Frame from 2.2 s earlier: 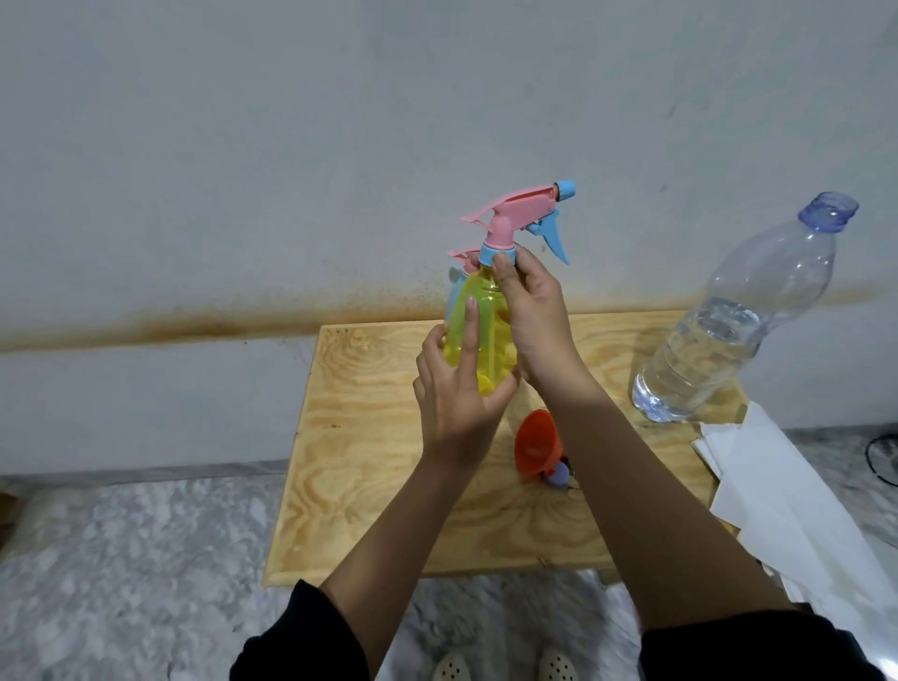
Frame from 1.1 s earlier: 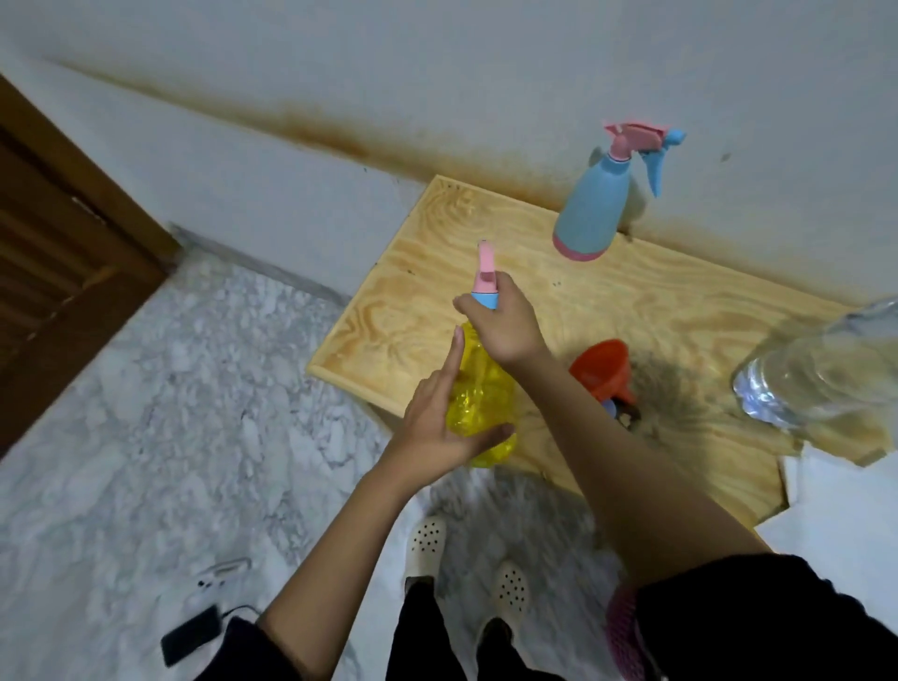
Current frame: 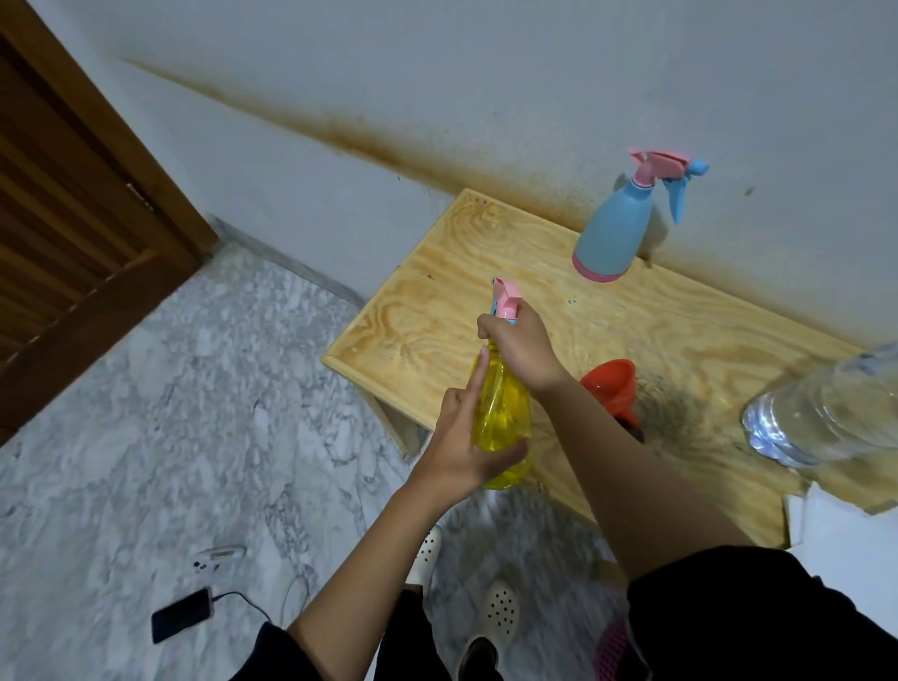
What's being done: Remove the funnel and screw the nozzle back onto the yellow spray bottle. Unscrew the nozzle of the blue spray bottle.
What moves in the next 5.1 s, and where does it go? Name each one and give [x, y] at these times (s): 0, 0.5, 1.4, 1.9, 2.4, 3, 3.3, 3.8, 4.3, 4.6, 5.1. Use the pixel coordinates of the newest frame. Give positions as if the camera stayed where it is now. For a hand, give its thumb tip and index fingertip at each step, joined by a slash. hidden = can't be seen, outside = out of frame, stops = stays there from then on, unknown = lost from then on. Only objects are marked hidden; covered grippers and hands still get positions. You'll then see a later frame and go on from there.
yellow spray bottle: [502, 409] [507, 376] [745, 281] [740, 261] stops
blue spray bottle: [613, 233] [613, 233] [613, 233] [613, 233] [613, 233] [613, 233] [616, 226] [608, 228] [627, 262] [625, 272] [617, 285]
pink and blue spray nozzle: [664, 167] [664, 167] [664, 167] [664, 167] [664, 167] [664, 167] [661, 166] [678, 148] [743, 155] [751, 163] [737, 172]
left hand: [532, 436]/[481, 343] [536, 413]/[486, 314] [722, 309]/[712, 250] [719, 285]/[719, 236] [715, 287]/[712, 253] [617, 266]/[596, 240] [626, 228]/[605, 200] [623, 251]/[603, 200] [645, 301]/[620, 217] [642, 314]/[632, 216] [635, 329]/[642, 218]
right hand: [479, 326]/[482, 316] [485, 300]/[482, 305] [763, 241]/[791, 244] [752, 239]/[791, 231] [751, 237]/[792, 234] [653, 267]/[665, 250] [616, 204]/[649, 194] [630, 177]/[645, 172] [670, 193]/[658, 210] [670, 203]/[656, 216] [668, 212]/[649, 225]

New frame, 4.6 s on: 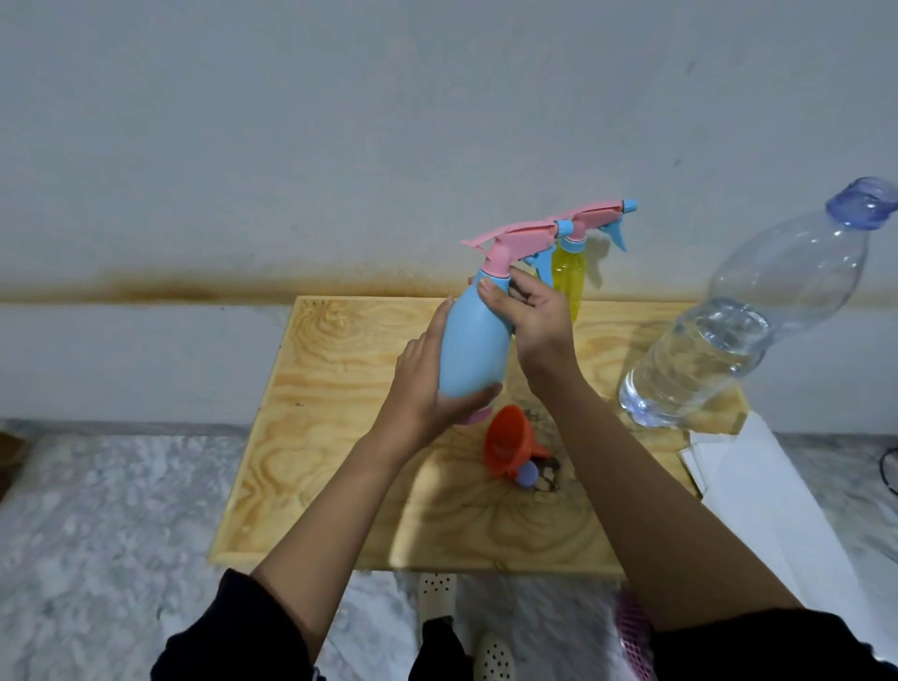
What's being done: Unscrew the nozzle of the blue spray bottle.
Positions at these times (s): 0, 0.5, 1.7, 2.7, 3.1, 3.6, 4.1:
blue spray bottle: [473, 345] [472, 363] [431, 347] [437, 351] [436, 354] [400, 383] [418, 398]
pink and blue spray nozzle: [522, 240] [516, 252] [445, 238] [482, 233] [485, 219] [582, 113] [539, 338]
left hand: [503, 381]/[455, 294] [504, 406]/[463, 301] [475, 384]/[408, 307] [486, 388]/[408, 308] [478, 390]/[407, 312] [438, 418]/[373, 349] [446, 430]/[398, 365]
right hand: [479, 284]/[474, 291] [481, 291]/[472, 303] [423, 272]/[463, 273] [433, 276]/[444, 265] [456, 257]/[438, 260] [530, 158]/[524, 156] [524, 367]/[524, 369]

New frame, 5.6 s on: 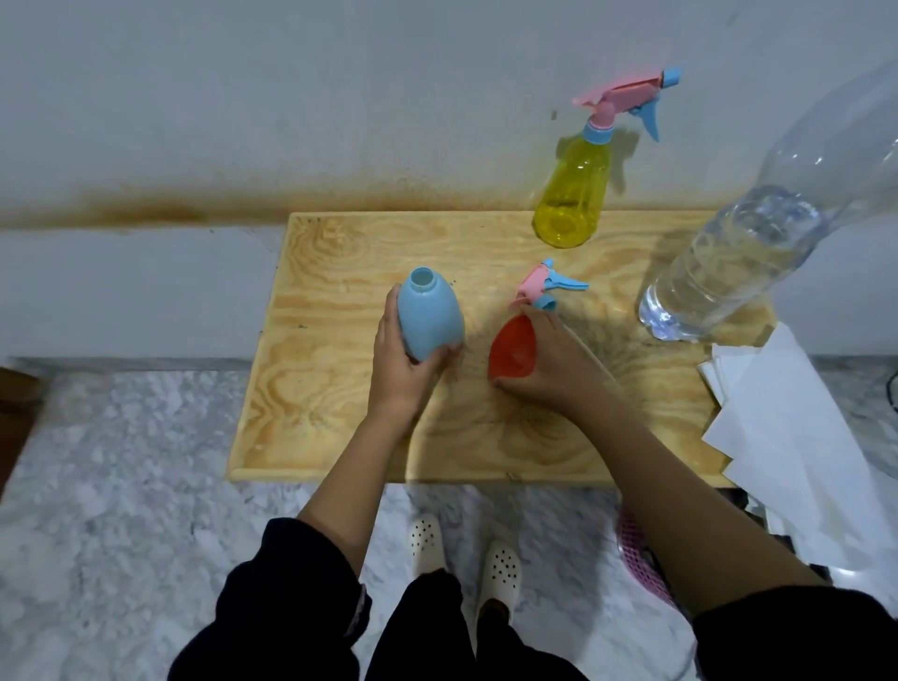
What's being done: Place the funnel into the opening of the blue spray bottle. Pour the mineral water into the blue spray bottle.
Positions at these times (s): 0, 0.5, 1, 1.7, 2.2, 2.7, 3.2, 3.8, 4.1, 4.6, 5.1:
red funnel: [515, 350] [437, 219] [417, 260] stops
clear plastic water bottle: [776, 225] [776, 225] [776, 225] [776, 225] [809, 199] [823, 181] [747, 187] [673, 285] [694, 281] [694, 276] [696, 270]
left hand: [456, 341]/[396, 279] [458, 343]/[411, 283] [456, 357]/[411, 293] [461, 405]/[433, 381] outside/[839, 43] [879, 180]/[801, 64] [767, 144]/[613, 64] [578, 252]/[517, 234] [583, 246]/[513, 237] [565, 250]/[496, 259] [550, 251]/[486, 265]
right hand: [491, 379]/[521, 300] [404, 260]/[465, 175] [382, 294]/[442, 215] [514, 320]/[532, 291] [710, 270]/[799, 236] [701, 244]/[765, 201] [666, 279]/[723, 130] [639, 341]/[638, 211] [654, 335]/[636, 206] [656, 330]/[629, 205] [662, 323]/[627, 195]

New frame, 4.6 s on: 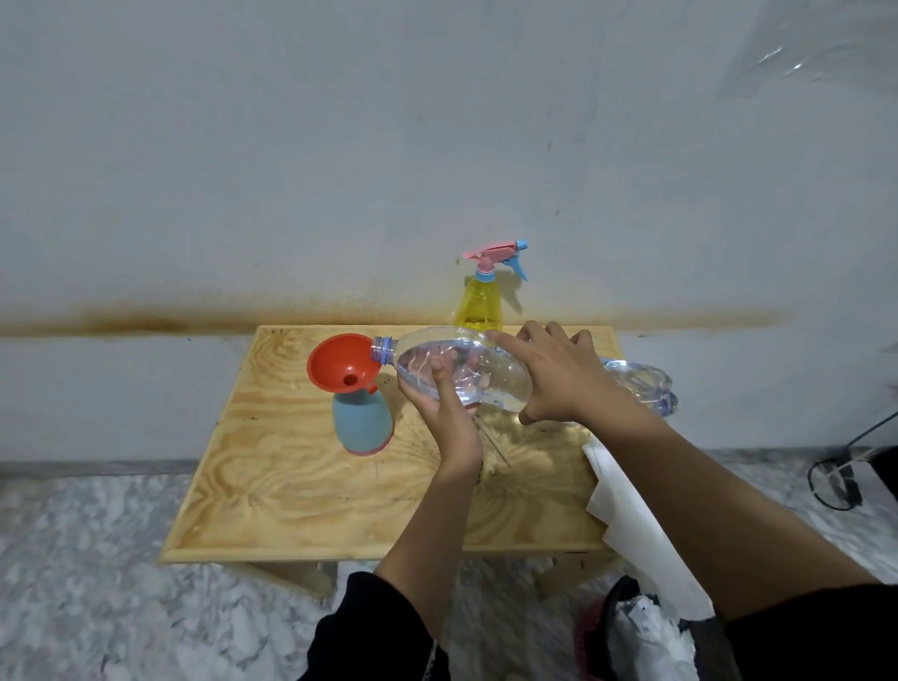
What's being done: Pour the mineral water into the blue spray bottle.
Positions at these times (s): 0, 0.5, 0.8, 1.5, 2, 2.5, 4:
clear plastic water bottle: [516, 371] [517, 367] [518, 366] [523, 368] [522, 372] [567, 326] [607, 331]
left hand: [433, 354]/[398, 360] [427, 355]/[392, 365] [427, 355]/[395, 373] [428, 356]/[396, 375] [441, 335]/[404, 343] [583, 291]/[524, 248] [630, 316]/[590, 249]
right hand: [514, 411]/[485, 325] [515, 405]/[482, 318] [517, 404]/[481, 317] [520, 405]/[483, 320] [515, 414]/[492, 322] [542, 375]/[575, 290] [558, 379]/[601, 337]

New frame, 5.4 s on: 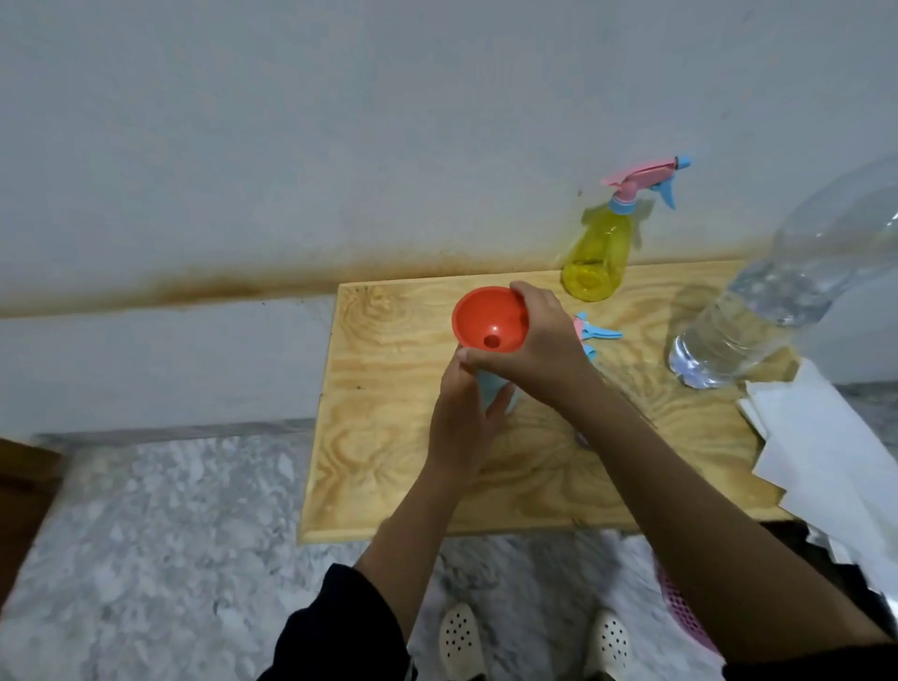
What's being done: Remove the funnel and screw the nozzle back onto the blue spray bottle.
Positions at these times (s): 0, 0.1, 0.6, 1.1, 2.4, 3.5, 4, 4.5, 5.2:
blue spray bottle: [492, 389] [494, 386] [494, 375] [493, 375] [494, 374] [493, 373] [491, 377] [504, 339] [490, 324]
pink and blue spray nozzle: [586, 331] [586, 331] [586, 331] [586, 331] [591, 278] [497, 270] [503, 299] [538, 229] [535, 184]
red funnel: [490, 320] [495, 315] [577, 293] [565, 369] [606, 367] stops
left hand: [513, 381]/[481, 343] [514, 377]/[484, 340] [513, 384]/[479, 339] [513, 383]/[469, 337] [515, 384]/[470, 336] [517, 380]/[469, 336] [512, 405]/[458, 347] [521, 374]/[470, 298] [519, 366]/[463, 270]
right hand: [462, 352]/[511, 275] [464, 352]/[514, 272] [536, 323]/[592, 253] [542, 395]/[564, 335] [593, 314]/[597, 298] [486, 323]/[496, 290] [490, 342]/[495, 314] [509, 287]/[518, 260] [508, 238]/[491, 240]

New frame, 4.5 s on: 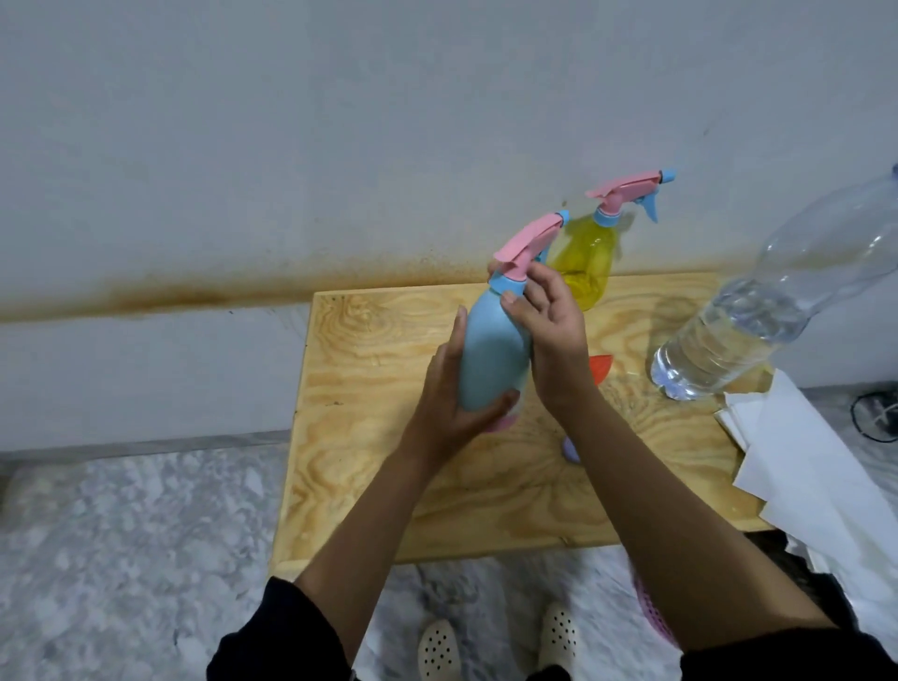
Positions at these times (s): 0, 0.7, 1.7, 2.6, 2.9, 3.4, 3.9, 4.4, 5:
blue spray bottle: [494, 354] [485, 343] [480, 335] [494, 365] [501, 375] [501, 392] [521, 456] [529, 531] [523, 546]
pink and blue spray nozzle: [530, 241] [582, 213] [531, 188] [601, 309] [589, 336] [584, 372] [596, 405] [555, 503] [539, 532]
left hand: [512, 391]/[458, 311] [513, 385]/[456, 286] [514, 379]/[449, 276] [526, 426]/[469, 285] [549, 428]/[466, 312] [540, 433]/[466, 315] [566, 482]/[478, 391] [587, 536]/[477, 480] [569, 549]/[479, 509]
right hand: [501, 302]/[508, 272] [506, 253]/[487, 255] [490, 247]/[502, 234] [526, 262]/[503, 259] [511, 289]/[502, 282] [510, 304]/[496, 303] [462, 371]/[469, 342] [459, 455]/[449, 456] [444, 472]/[429, 453]

